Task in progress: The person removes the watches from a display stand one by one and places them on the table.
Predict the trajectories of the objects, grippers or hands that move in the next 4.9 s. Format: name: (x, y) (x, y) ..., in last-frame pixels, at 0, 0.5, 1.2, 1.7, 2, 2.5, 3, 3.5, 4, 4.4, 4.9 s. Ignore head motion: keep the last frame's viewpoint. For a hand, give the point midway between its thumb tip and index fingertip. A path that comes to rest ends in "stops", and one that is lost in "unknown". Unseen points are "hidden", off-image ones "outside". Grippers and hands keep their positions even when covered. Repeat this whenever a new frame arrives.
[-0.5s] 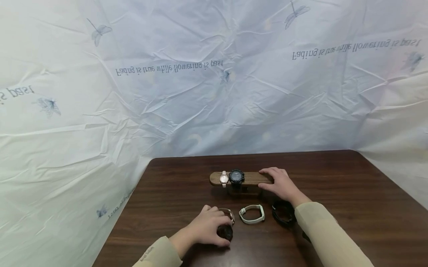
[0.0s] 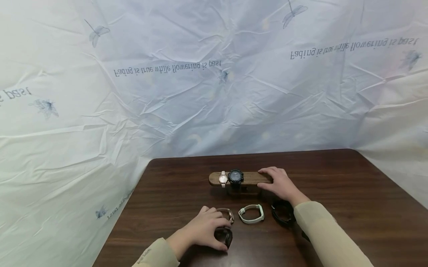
rose-gold watch with white strap: (223, 179) (223, 179) (223, 179) (223, 179) (223, 179) (223, 179) (223, 179) (219, 180) (212, 180) stops
left hand: (231, 242) (231, 242) (228, 223) (224, 199) (221, 187) (223, 182) (228, 181) (223, 181) (217, 181) stops

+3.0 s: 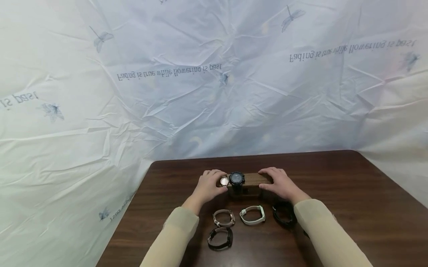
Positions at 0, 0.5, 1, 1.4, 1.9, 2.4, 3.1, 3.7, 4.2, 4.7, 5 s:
rose-gold watch with white strap: (224, 181) (220, 182) (213, 182) (214, 181) (213, 180) stops
left hand: (229, 183) (224, 183) (218, 183) stops

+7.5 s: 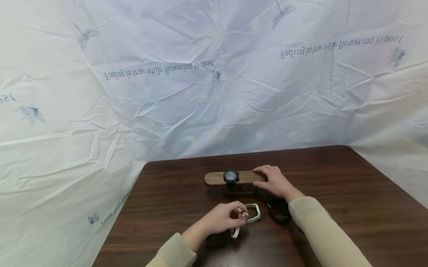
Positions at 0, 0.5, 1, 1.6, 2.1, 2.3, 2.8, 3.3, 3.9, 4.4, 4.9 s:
rose-gold watch with white strap: (240, 222) (244, 233) (245, 241) (243, 241) (242, 241) (243, 241) (246, 243) (255, 249) (256, 248) (254, 245) (256, 244)
left hand: (249, 220) (255, 232) (257, 243) (254, 239) (252, 244) (253, 245) (252, 224) (245, 211) (261, 246) (256, 242) unknown

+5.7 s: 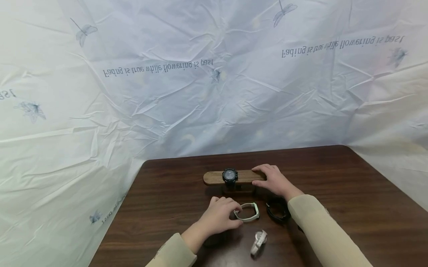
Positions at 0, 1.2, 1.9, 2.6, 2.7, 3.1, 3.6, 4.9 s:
rose-gold watch with white strap: (258, 243) (251, 239) (247, 244) (246, 240) stops
left hand: (245, 221) (250, 233) (257, 240) (254, 240) (253, 229) (229, 192) (223, 183) (232, 177)

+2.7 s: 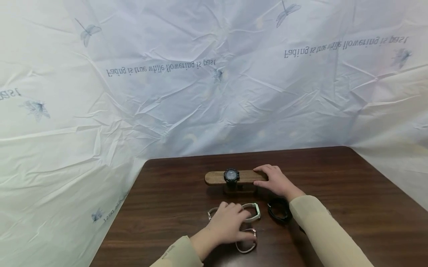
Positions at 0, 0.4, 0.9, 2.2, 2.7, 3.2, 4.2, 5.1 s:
chunky black sports watch: (231, 177) (231, 177) (231, 177) (231, 177) (231, 176) (227, 176) (215, 177) (212, 177)
left hand: (254, 230) (230, 191) (224, 183) (233, 177) (234, 177) (229, 178) (218, 179) (216, 179)

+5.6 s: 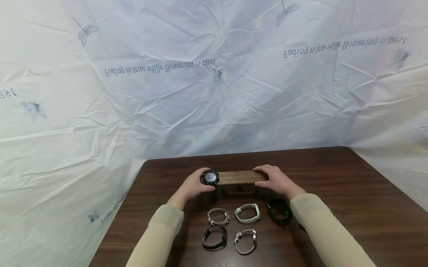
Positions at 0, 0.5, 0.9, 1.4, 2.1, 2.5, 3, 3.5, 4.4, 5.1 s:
chunky black sports watch: (211, 178) (205, 178) (202, 177) (207, 176) (235, 193) (257, 208) (272, 221) (279, 229) (283, 237) (282, 240)
left hand: (213, 180) (209, 179) (204, 177) (212, 175) (241, 194) (264, 208) (279, 223) (288, 231) (291, 242) (291, 243)

